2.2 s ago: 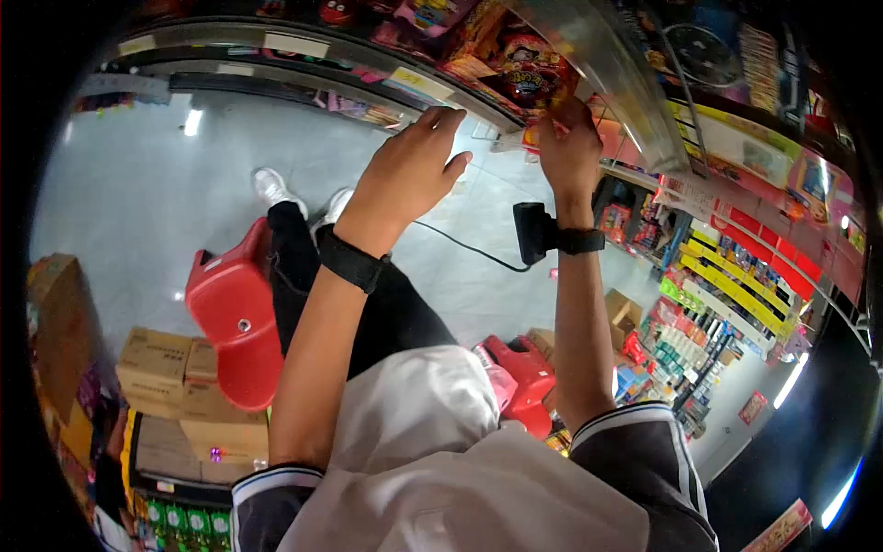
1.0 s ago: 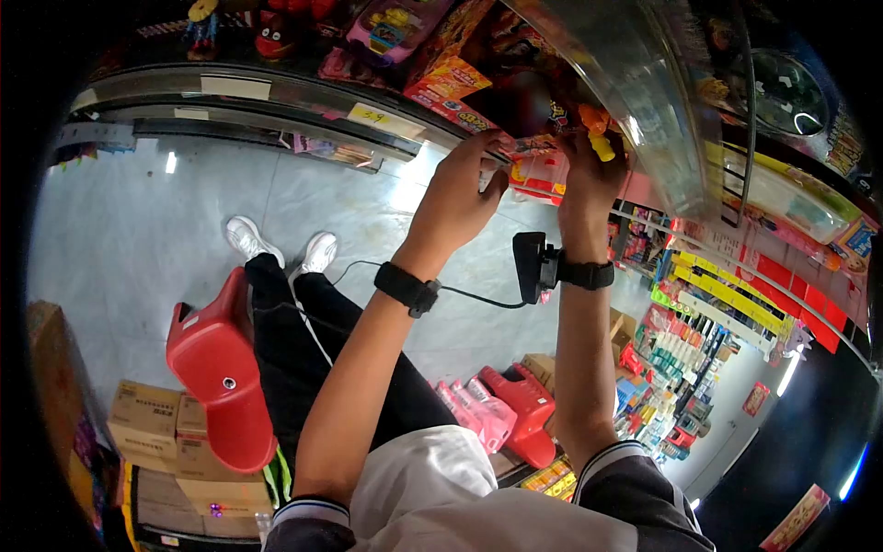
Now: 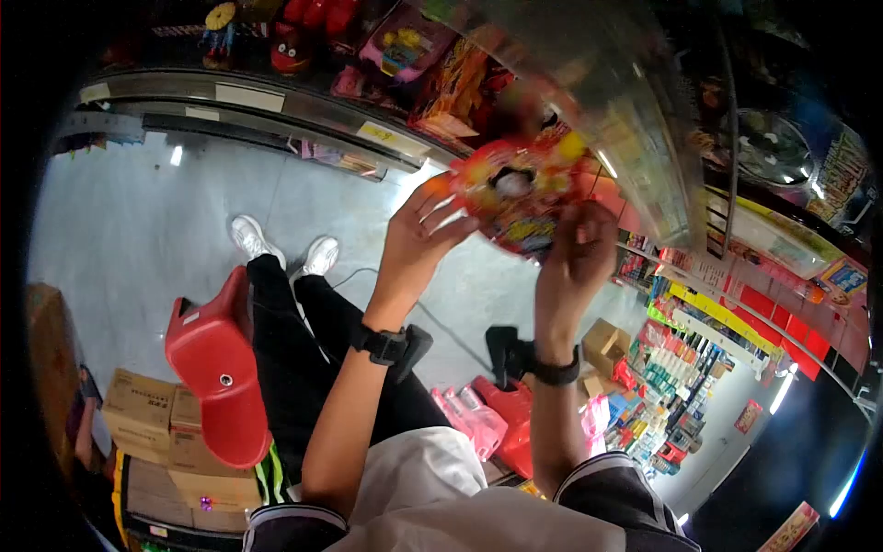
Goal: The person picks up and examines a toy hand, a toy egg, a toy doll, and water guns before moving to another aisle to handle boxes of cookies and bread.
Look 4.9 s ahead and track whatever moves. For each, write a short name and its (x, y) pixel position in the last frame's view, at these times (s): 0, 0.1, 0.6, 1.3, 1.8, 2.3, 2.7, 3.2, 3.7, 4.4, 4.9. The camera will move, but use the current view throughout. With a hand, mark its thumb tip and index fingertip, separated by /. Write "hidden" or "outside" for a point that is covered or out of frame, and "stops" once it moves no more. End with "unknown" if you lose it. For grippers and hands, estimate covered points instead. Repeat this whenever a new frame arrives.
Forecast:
red round spouted drink pouch: (517, 190) (470, 214) (421, 227) (406, 265) (418, 341) (307, 362) (429, 389) hidden hidden hidden hidden
red round spouted drink pouch: hidden (526, 110) (527, 115) (553, 206) (569, 301) (639, 348) (521, 412) (395, 348) (379, 307) (369, 307) (427, 269)
red round spouted drink pouch: hidden hidden hidden hidden hidden hidden hidden (544, 122) (544, 122) (538, 118) (507, 113)
left hand: (474, 214)/(455, 176) (451, 225)/(444, 201) (413, 229)/(407, 212) (394, 262)/(389, 239) (419, 355)/(392, 307) (252, 452)/(241, 370) (469, 489)/(445, 379) (377, 340)/(364, 304) (369, 295)/(356, 270) (359, 300)/(347, 279) (410, 266)/(403, 236)
right hand: (571, 200)/(571, 194) (527, 215)/(525, 207) (544, 125)/(564, 128) (573, 210)/(595, 207) (601, 290)/(578, 257) (670, 344)/(671, 290) (582, 363)/(586, 305) (496, 279)/(491, 253) (557, 93)/(574, 80) (548, 95)/(553, 78) (508, 100)/(508, 80)

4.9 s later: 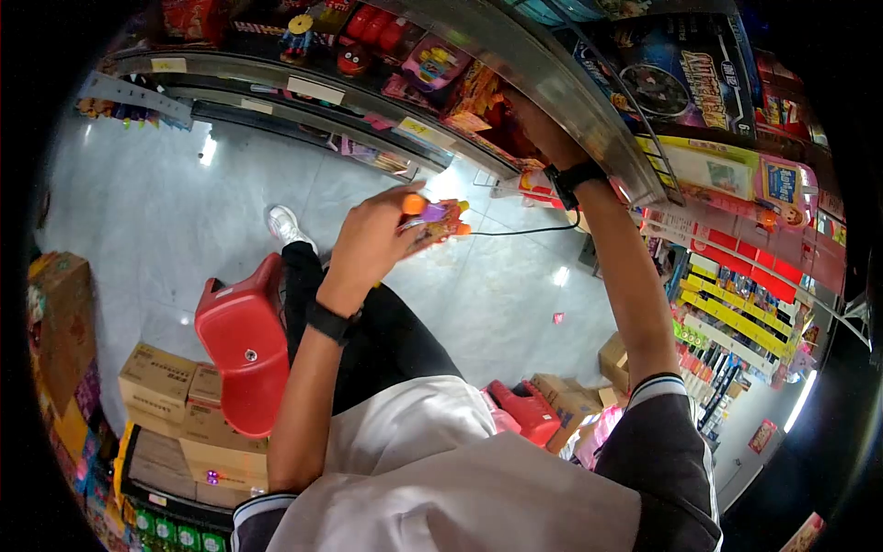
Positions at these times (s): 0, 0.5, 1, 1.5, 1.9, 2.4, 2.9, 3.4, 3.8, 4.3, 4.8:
red round spouted drink pouch: (433, 225) (466, 155) (441, 225) (434, 314) (444, 358) (437, 394) (446, 404) (501, 369) (488, 392) (420, 334) (326, 285)
red round spouted drink pouch: (499, 113) (501, 117) (562, 172) (579, 277) (620, 365) (548, 409) hidden hidden hidden hidden hidden
left hand: (421, 224)/(416, 202) (443, 154)/(447, 147) (431, 223)/(410, 215) (426, 307)/(414, 263) (434, 355)/(402, 284) (433, 388)/(391, 298) (454, 423)/(413, 354) (396, 442)/(365, 320) (346, 490)/(368, 341) (248, 357)/(309, 276) (315, 273)/(298, 247)
right hand: (508, 106)/(508, 90) (512, 117)/(506, 98) (540, 172)/(538, 154) (578, 222)/(583, 207) (616, 265)/(577, 233) (553, 349)/(524, 303) (557, 379)/(513, 302) (550, 375)/(548, 293) (538, 390)/(515, 334) (460, 339)/(454, 291) (508, 171)/(517, 153)

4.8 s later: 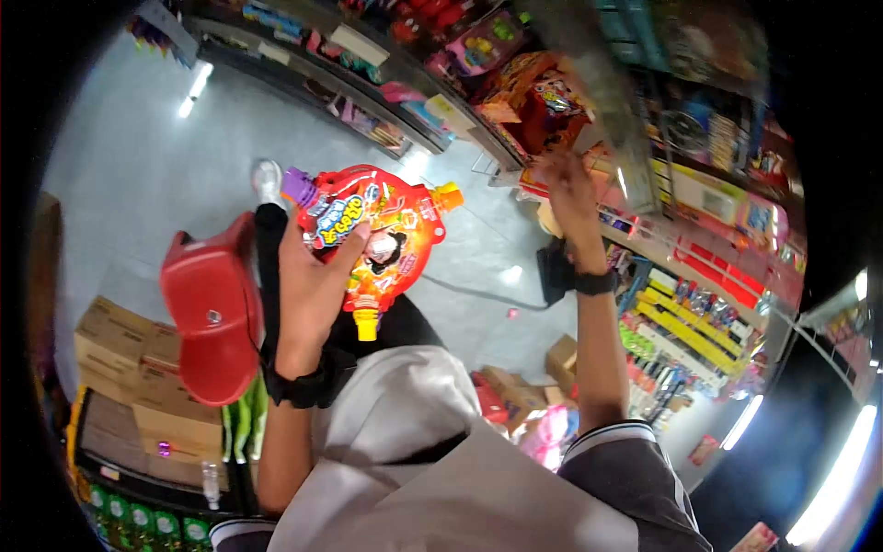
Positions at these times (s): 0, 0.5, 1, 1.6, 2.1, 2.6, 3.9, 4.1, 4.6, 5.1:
red round spouted drink pouch: (370, 237) (367, 245) (391, 246) (493, 149) (507, 134) (445, 184) (679, 361) (676, 372) (669, 377) (450, 281)
red round spouted drink pouch: (555, 94) (549, 97) (545, 113) (538, 106) (543, 122) (566, 157) (773, 321) (770, 330) hidden hidden
left hand: (364, 223)/(343, 194) (361, 232)/(344, 211) (388, 235)/(368, 201) (471, 153)/(501, 128) (486, 125)/(503, 118) (442, 176)/(448, 147) (716, 380)/(724, 322) (710, 396)/(727, 325) (705, 399)/(715, 337) (437, 275)/(421, 237)
right hand: (540, 166)/(545, 152) (572, 91)/(588, 81) (561, 101)/(568, 87) (548, 78)/(548, 73) (570, 109)/(577, 108) (586, 158)/(587, 155) (685, 335)/(690, 316) (684, 343)/(694, 316) (676, 386)/(693, 298) (526, 252)/(505, 215)

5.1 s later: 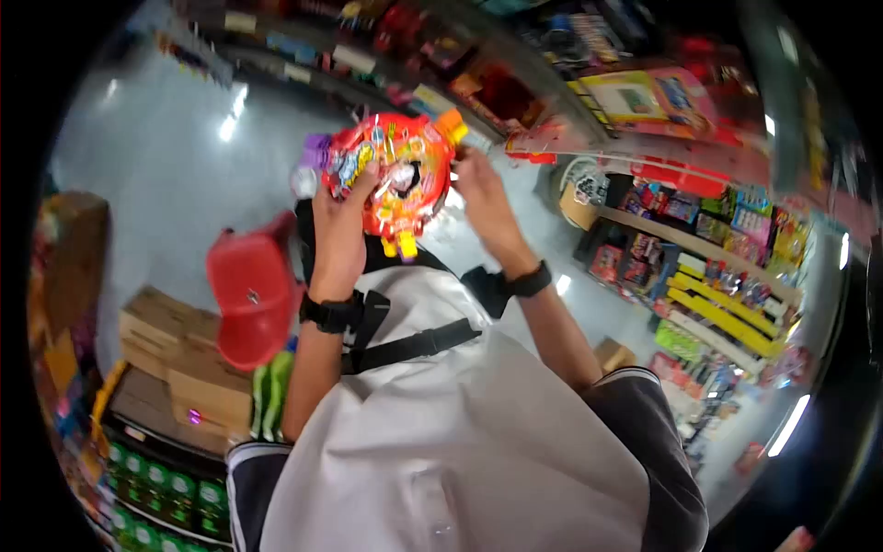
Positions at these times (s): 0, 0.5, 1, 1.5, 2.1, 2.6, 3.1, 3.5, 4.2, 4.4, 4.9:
red round spouted drink pouch: (390, 175) (363, 173) (375, 183) (383, 183) (379, 175) (377, 180) (375, 164) (376, 162) (386, 145) (413, 145) (509, 153)
red round spouted drink pouch: hidden (528, 70) (538, 72) (526, 80) (517, 85) (511, 86) (511, 89) (516, 94) (512, 125) (500, 140) (548, 71)
left hand: (374, 163)/(373, 152) (350, 165)/(352, 161) (365, 176)/(362, 171) (372, 174)/(369, 169) (371, 165)/(366, 161) (366, 173)/(363, 168) (363, 158)/(359, 152) (367, 154)/(362, 150) (367, 130)/(361, 123) (395, 128)/(386, 114) (528, 143)/(481, 94)
right hand: (457, 162)/(450, 147) (537, 97)/(550, 86) (539, 68)/(541, 58) (535, 69)/(540, 77) (525, 56)/(528, 67) (512, 59)/(516, 64) (517, 62)/(520, 63) (522, 67)/(524, 65) (548, 132)/(542, 126) (536, 144)/(525, 134) (571, 153)/(557, 123)

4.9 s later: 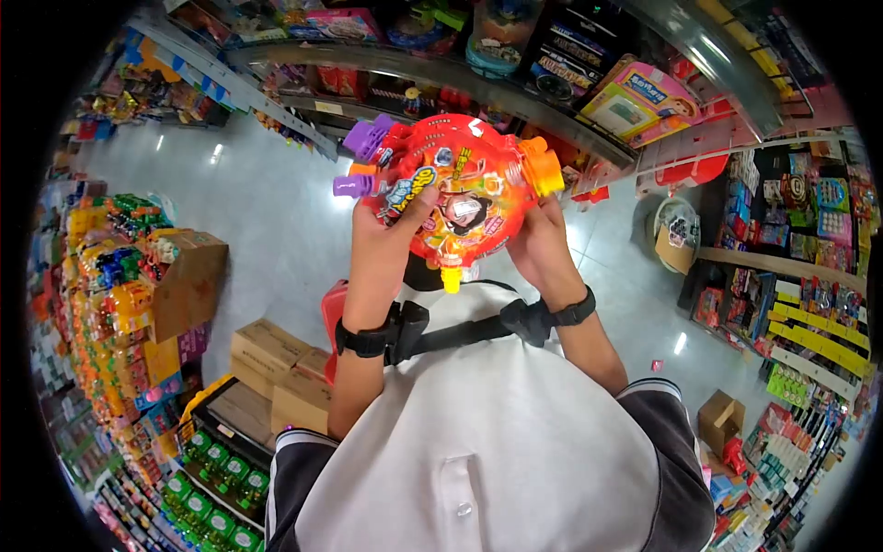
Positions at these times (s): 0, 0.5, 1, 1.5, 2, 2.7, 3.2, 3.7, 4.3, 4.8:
red round spouted drink pouch: (453, 196) (449, 201) (480, 220) (496, 208) (486, 223) (416, 245) (419, 268) (486, 210) (583, 142) (581, 136)
left hand: (432, 187)/(417, 165) (425, 192)/(408, 169) (457, 218)/(436, 187) (470, 221)/(462, 190) (468, 223)/(460, 201) (408, 245)/(401, 243) (411, 271)/(408, 270) (483, 203)/(480, 198) (571, 129)/(569, 121) (568, 112)/(566, 105)
right hand: (517, 182)/(510, 163) (523, 193)/(499, 163) (493, 233)/(514, 187) (521, 236)/(529, 204) (536, 209)/(521, 186) (594, 132)/(605, 126) (599, 125)/(610, 108) (520, 212)/(526, 195) (602, 137)/(602, 128) (598, 132)/(604, 127)

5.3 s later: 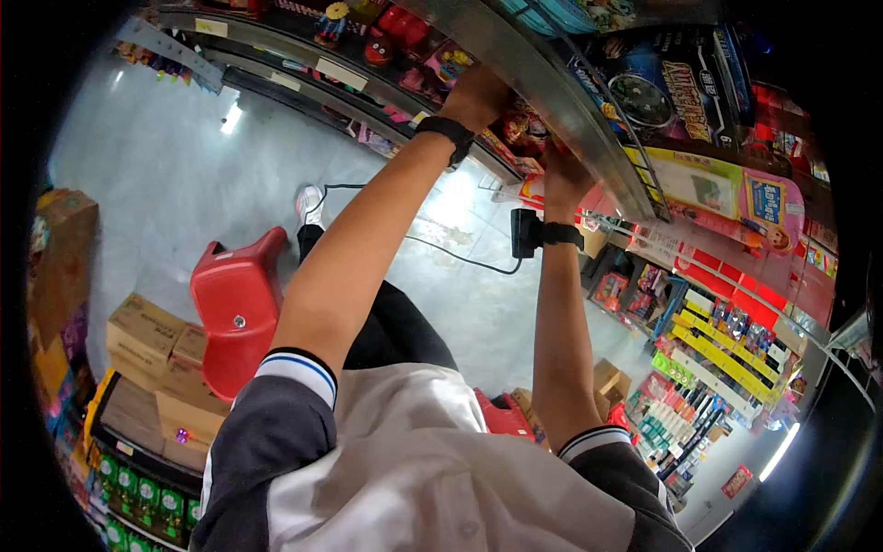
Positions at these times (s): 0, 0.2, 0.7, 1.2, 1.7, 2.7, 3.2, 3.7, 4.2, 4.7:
left hand: (498, 97)/(509, 81) (475, 137)/(485, 115) (263, 418)/(257, 415) (266, 492)/(266, 490) (92, 353)/(97, 351) unknown
right hand: (542, 143)/(563, 136) (527, 161)/(549, 151) (471, 331)/(459, 316) (422, 292)/(419, 283) (203, 161)/(209, 154) (88, 168)/(95, 164) unknown

